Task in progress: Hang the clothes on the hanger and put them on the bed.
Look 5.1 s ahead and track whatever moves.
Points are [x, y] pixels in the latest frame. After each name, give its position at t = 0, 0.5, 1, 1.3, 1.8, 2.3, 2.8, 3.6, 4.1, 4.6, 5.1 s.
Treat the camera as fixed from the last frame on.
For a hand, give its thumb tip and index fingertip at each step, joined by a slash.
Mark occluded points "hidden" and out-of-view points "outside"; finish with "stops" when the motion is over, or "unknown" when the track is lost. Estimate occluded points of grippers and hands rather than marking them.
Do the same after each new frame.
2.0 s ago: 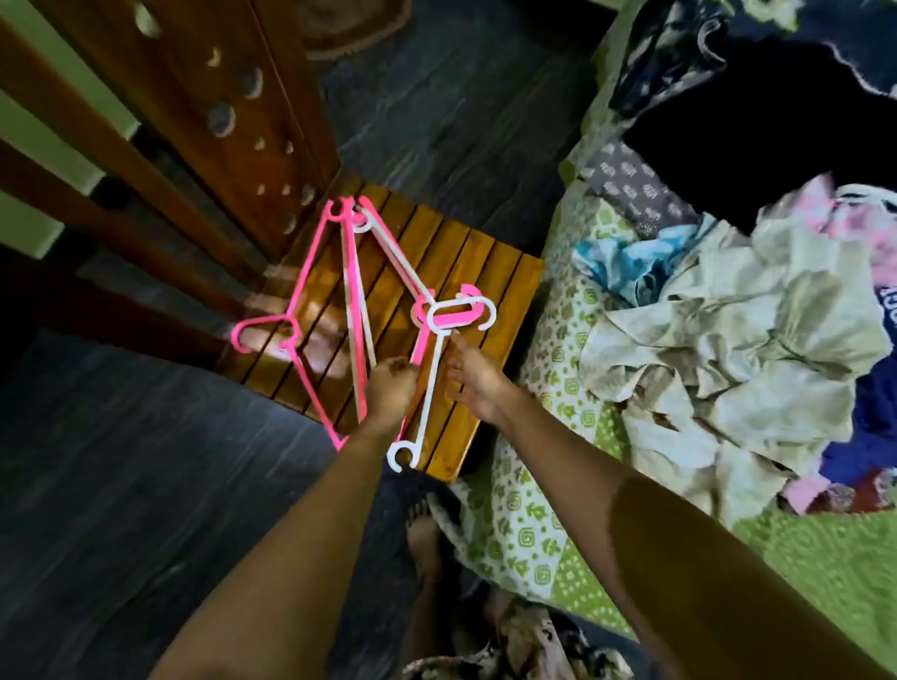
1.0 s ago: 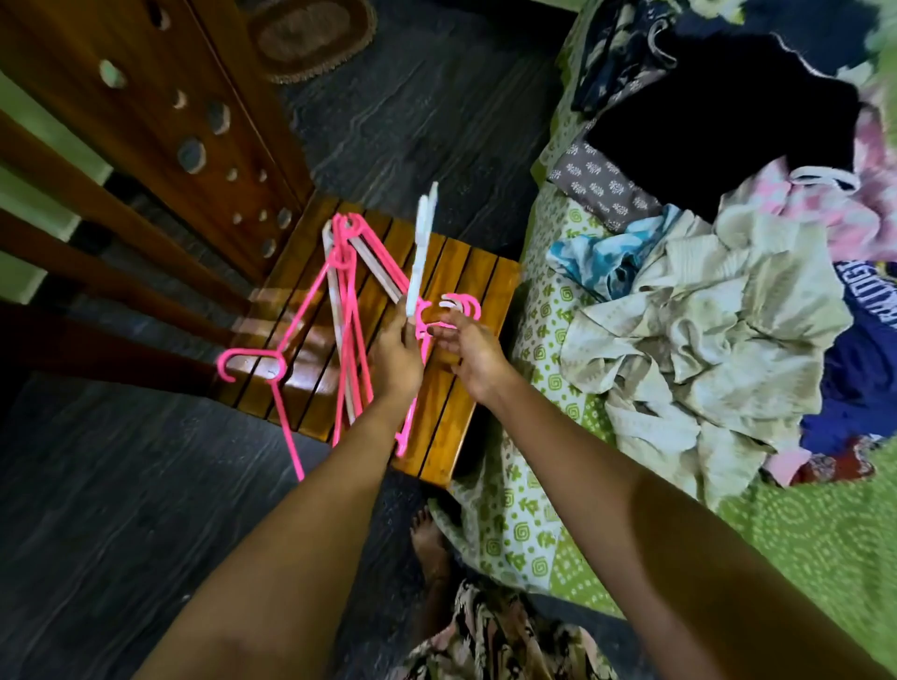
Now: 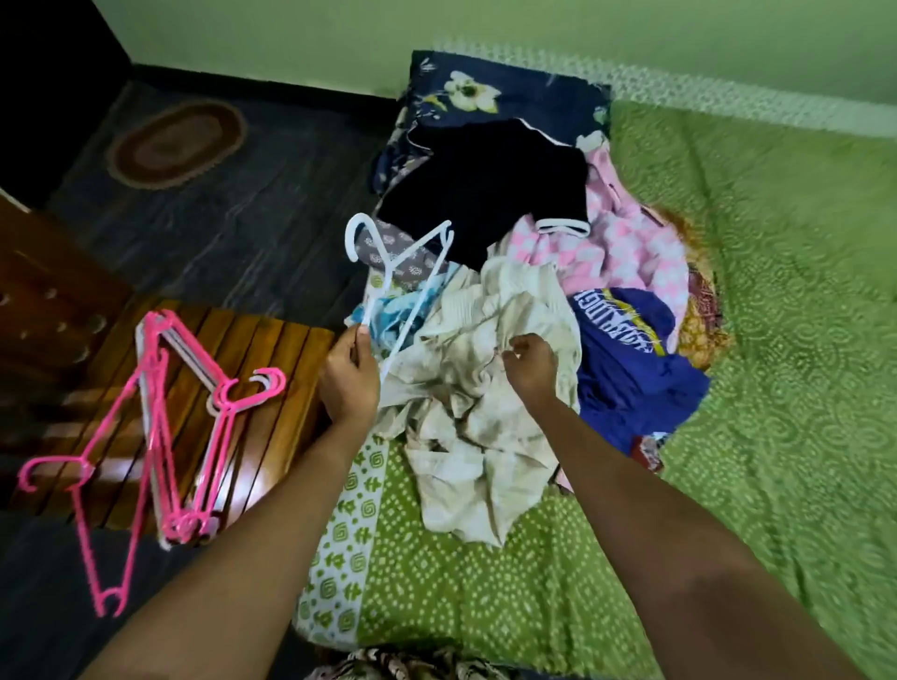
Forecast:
white plastic hanger: [398, 292] [426, 290] [425, 244] [419, 190] outside hidden [570, 81] [707, 48] hidden [832, 198] hidden
beige striped blouse: [469, 414] [474, 415] [482, 410] [478, 459] [394, 605] [376, 539] [407, 504] [500, 547] [488, 555] [534, 503] [546, 545]
left hand: [356, 328]/[366, 346] [392, 320]/[401, 331] [377, 283]/[394, 295] [381, 294]/[375, 315] [341, 320]/[334, 321] unknown
right hand: [508, 355]/[512, 347] [537, 367]/[531, 347] [536, 250]/[537, 260] [476, 229]/[474, 251] unknown

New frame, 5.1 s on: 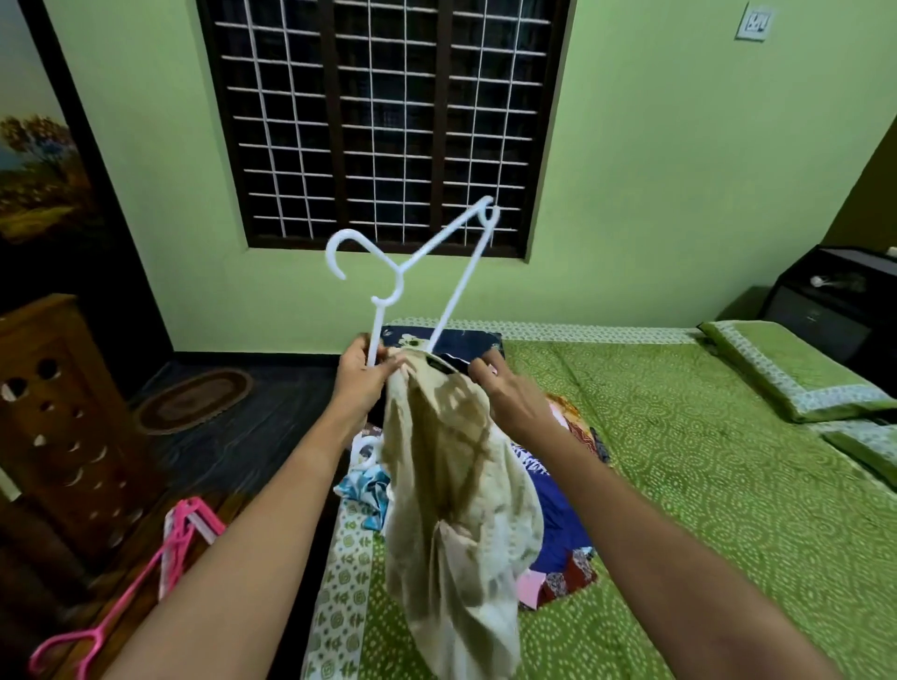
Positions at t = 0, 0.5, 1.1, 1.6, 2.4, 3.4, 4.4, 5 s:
white plastic hanger: [413, 311] [416, 313] [379, 325] [434, 311] [421, 346] [445, 391] [466, 366] [513, 364]
beige striped blouse: [460, 512] [358, 541] [418, 502] [470, 497] [508, 488] [495, 463] [491, 470] [476, 500]
left hand: [402, 358]/[383, 357] [393, 352]/[387, 357] [392, 372]/[368, 363] [415, 364]/[406, 355] [373, 359]/[370, 395] [398, 383]/[388, 420] [457, 361]/[461, 383] [352, 435]/[346, 434]
right hand: [497, 397]/[475, 377] [398, 418]/[405, 401] [443, 368]/[441, 369] [467, 376]/[443, 362] [538, 329]/[540, 337] [450, 341]/[442, 336] [450, 321]/[463, 331] [517, 315]/[522, 331]

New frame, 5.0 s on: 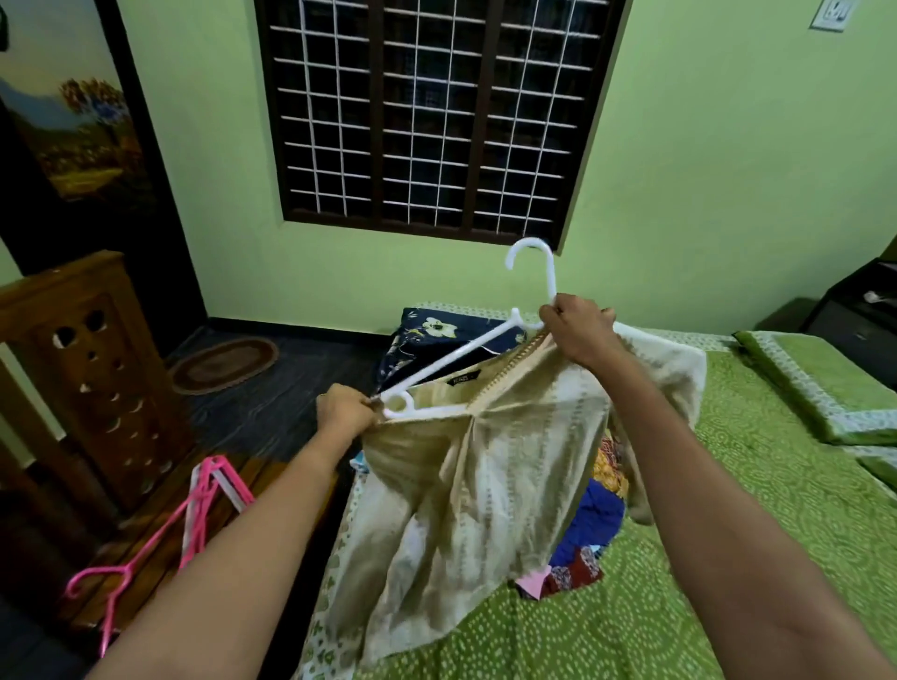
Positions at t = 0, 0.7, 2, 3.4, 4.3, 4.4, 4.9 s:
white plastic hanger: [540, 353] [486, 360] [551, 389] outside [893, 646] [869, 632] [807, 598]
beige striped blouse: [491, 484] [471, 459] [581, 539] outside outside outside outside
left hand: [374, 410]/[368, 408] [424, 341]/[423, 341] [485, 398]/[488, 384] outside outside outside [870, 557]/[853, 564]
right hand: [549, 303]/[553, 320] [499, 328]/[508, 344] [648, 376]/[632, 381] outside outside outside [896, 549]/[870, 564]

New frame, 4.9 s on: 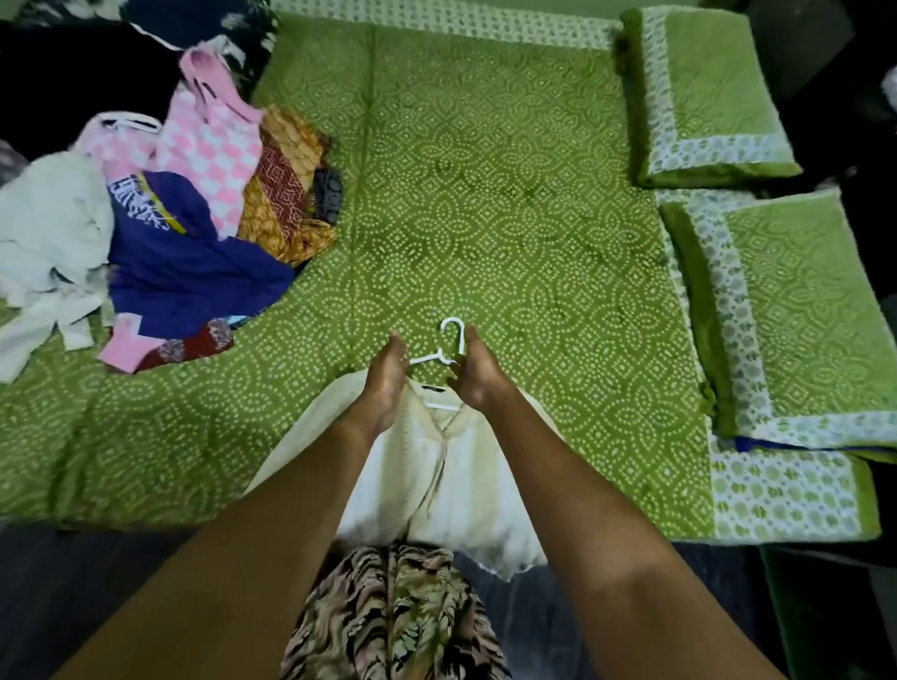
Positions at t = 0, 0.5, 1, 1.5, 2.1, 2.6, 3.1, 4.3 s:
left hand: [401, 336]/[410, 342] [185, 285]/[224, 288] outside outside outside outside outside outside
right hand: [463, 324]/[443, 340] [267, 255]/[272, 277] outside outside outside outside outside outside

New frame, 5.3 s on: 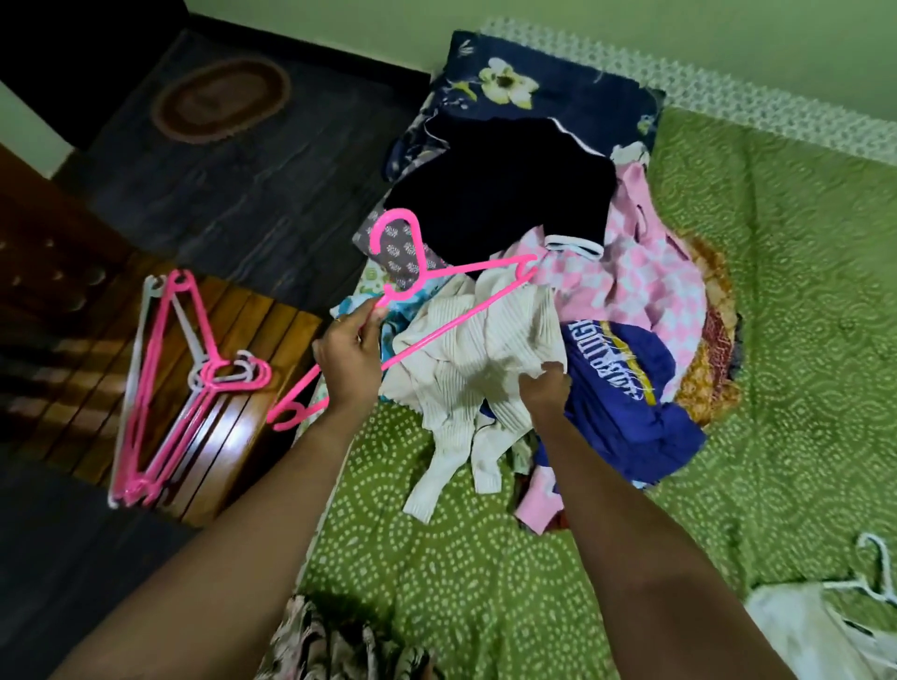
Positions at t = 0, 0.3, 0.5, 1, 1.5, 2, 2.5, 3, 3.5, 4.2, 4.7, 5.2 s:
pink plastic hanger: [413, 317] [411, 323] [410, 323] [391, 289] [321, 142] outside outside [411, 139] [420, 16] outside [385, 166] [390, 213]
cream ribbed sweater: [476, 358] [479, 359] [478, 360] [461, 360] [388, 357] [161, 310] [223, 402] [334, 425] [362, 407] [470, 415] [673, 497] [571, 456]
left hand: [379, 311]/[377, 300] [378, 317]/[372, 306] [378, 316]/[371, 305] [346, 284]/[347, 276] [184, 160]/[157, 170] unknown
right hand: [524, 378]/[544, 369] [520, 385]/[558, 367] [531, 386]/[558, 384] [524, 291]/[528, 302] [451, 104]/[426, 118] unknown

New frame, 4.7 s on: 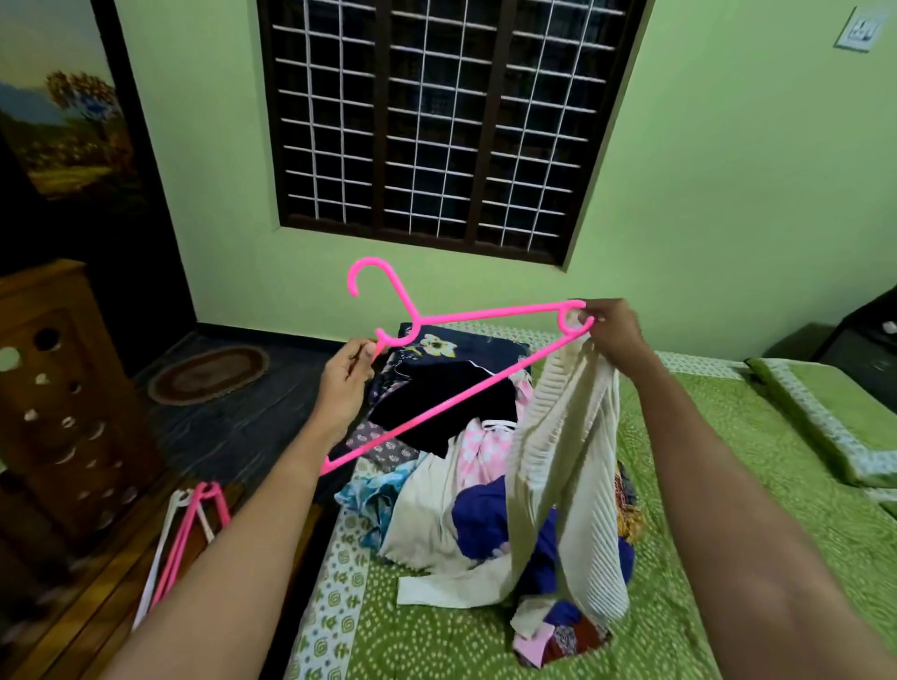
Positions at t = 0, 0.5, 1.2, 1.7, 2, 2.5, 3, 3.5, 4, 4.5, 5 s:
pink plastic hanger: [428, 362] [427, 380] [449, 381] [438, 378] [442, 359] [460, 358] [471, 351] [487, 362] [502, 366] [504, 369] [535, 397]
cream ribbed sweater: [568, 477] [521, 466] [509, 470] [502, 470] [503, 478] [501, 493] [530, 481] [512, 489] [561, 487] [526, 482] [532, 489]
left hand: [371, 346]/[385, 354] [389, 347]/[392, 350] [422, 353]/[423, 369] [399, 340]/[388, 344] [498, 382]/[483, 388] [465, 394]/[466, 418] [482, 411]/[481, 412] [473, 425]/[458, 406] [457, 441]/[458, 423] [488, 430]/[490, 458] [382, 436]/[380, 435]
right hand: [592, 324]/[576, 307] [531, 328]/[524, 327] [482, 303]/[481, 304] [441, 333]/[446, 335] [449, 319]/[450, 321] [471, 317]/[478, 328] [479, 304]/[508, 340] [512, 315]/[533, 347] [524, 316]/[536, 345] [532, 323]/[550, 353] [545, 353]/[558, 375]

